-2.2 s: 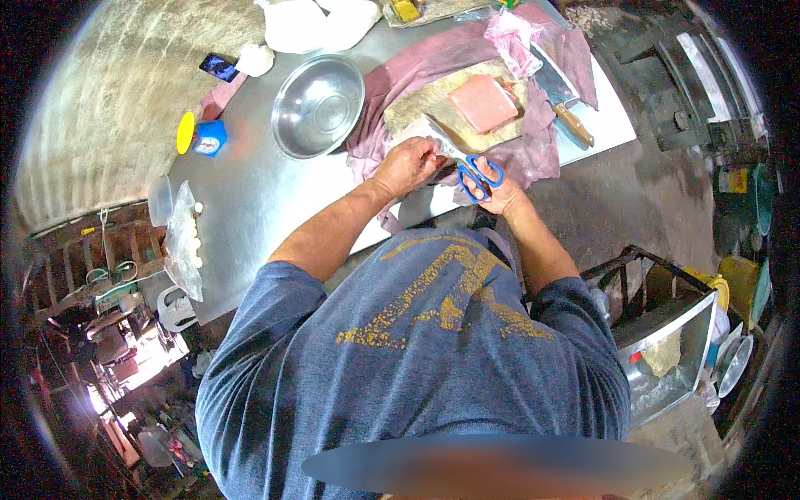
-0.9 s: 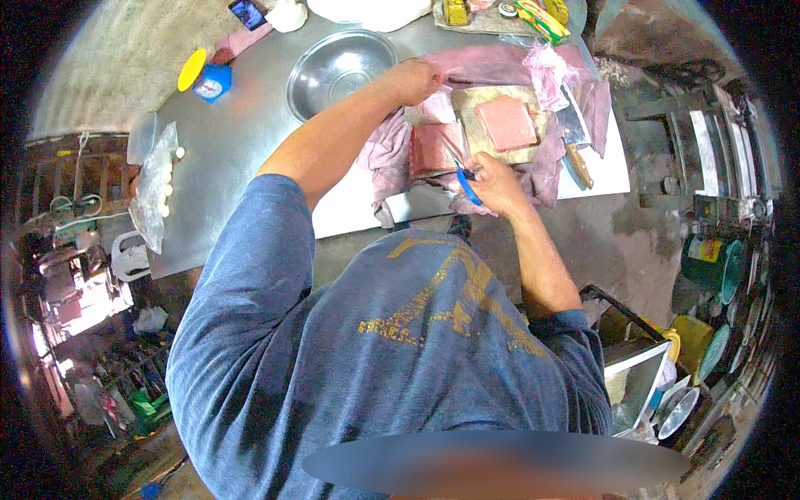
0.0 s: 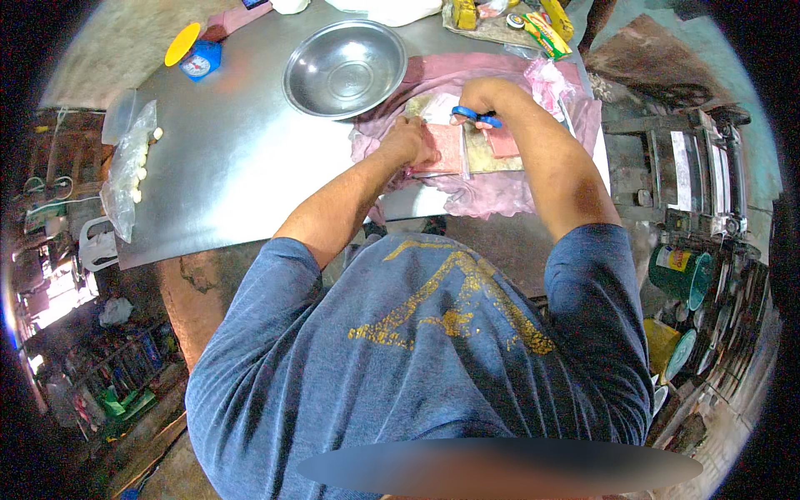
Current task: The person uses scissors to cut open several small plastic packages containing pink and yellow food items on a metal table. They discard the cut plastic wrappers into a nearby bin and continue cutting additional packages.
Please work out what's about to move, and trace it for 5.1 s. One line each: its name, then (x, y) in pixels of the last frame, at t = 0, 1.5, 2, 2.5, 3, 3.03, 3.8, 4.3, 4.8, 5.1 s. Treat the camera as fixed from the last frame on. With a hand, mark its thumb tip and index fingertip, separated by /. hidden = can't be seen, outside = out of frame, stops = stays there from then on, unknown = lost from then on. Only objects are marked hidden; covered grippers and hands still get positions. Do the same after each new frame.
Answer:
blue-handled scissors: (472, 117) (457, 175) (496, 206) (551, 254) (549, 339) (549, 344) outside hidden hidden hidden
pink and clear plastic wrapper: (440, 145) (400, 144) (419, 146) (537, 88) (542, 97) (539, 94) (589, 31) (659, 210) (703, 244) (721, 269)
square block of sliced ham: (441, 149) (441, 84) (466, 105) (466, 105) (466, 105) (466, 105) (466, 105) hidden hidden hidden
left hand: (436, 152)/(418, 141) (420, 81)/(415, 79) (425, 140)/(421, 115) (544, 65)/(533, 61) (538, 84)/(535, 74) (537, 78)/(533, 69) (562, 18)/(567, 21) (639, 190)/(644, 190) (694, 224)/(690, 233) (716, 257)/(712, 262)
right hand: (452, 124)/(472, 124) (458, 180)/(465, 173) (494, 209)/(494, 200) (553, 257)/(555, 247) (554, 349)/(557, 331) (552, 351)/(558, 336) outside unknown

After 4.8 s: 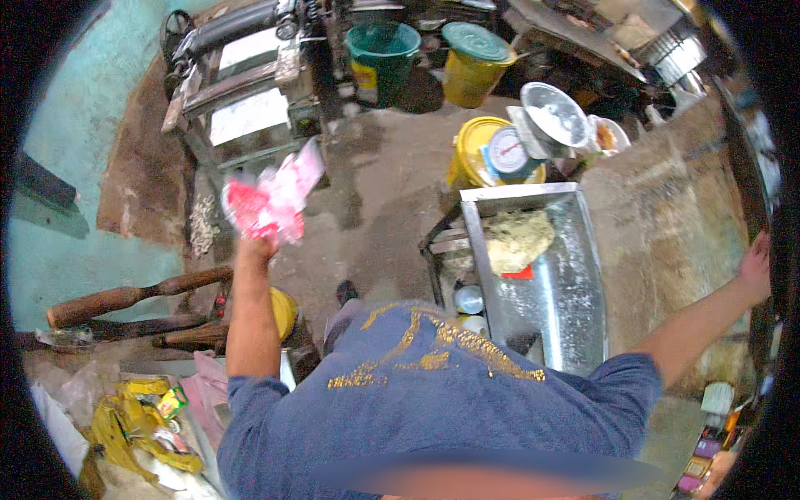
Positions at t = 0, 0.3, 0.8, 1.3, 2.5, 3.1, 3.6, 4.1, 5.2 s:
pink and clear plastic wrapper: (269, 200) (309, 93) (377, 31) (449, 13) (625, 126) (631, 179) hidden hidden hidden
left hand: (258, 201)/(277, 188) (301, 100)/(316, 95) (366, 42)/(373, 44) (440, 19)/(446, 24) (625, 123)/(624, 126) (625, 173)/(628, 177) (631, 169)/(631, 172) (575, 114)/(574, 116) (408, 146)/(405, 155)

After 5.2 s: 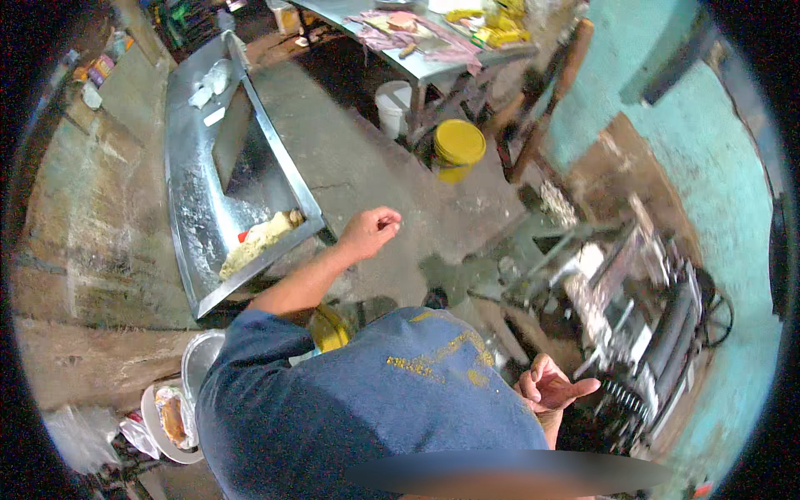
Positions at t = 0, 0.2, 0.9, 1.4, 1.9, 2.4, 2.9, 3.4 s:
steel bowl: hidden outside outside outside outside (397, 2) (423, 20) (428, 28)
large pink cloth: (419, 37) (419, 37) (419, 37) (383, 37) (385, 55) (372, 37) (364, 28) (369, 15)
worn cutting board: hidden (393, 28) (393, 28) (393, 28) (393, 28) (390, 24) (366, 26) (363, 12)
left hand: (396, 228)/(396, 222) (368, 192)/(367, 188) (308, 87)/(306, 88) (350, 27)/(352, 25) (376, 28)/(380, 27) (367, 18)/(368, 20) (346, 10)/(348, 10) (352, 3)/outside
right hand: (601, 382)/(538, 377) (624, 250)/(561, 258) (421, 86)/(427, 90) (375, 44)/(377, 45) (396, 11)/(408, 17) (401, 13)/(410, 16) (420, 25)/(430, 27) (405, 51)/(414, 52)

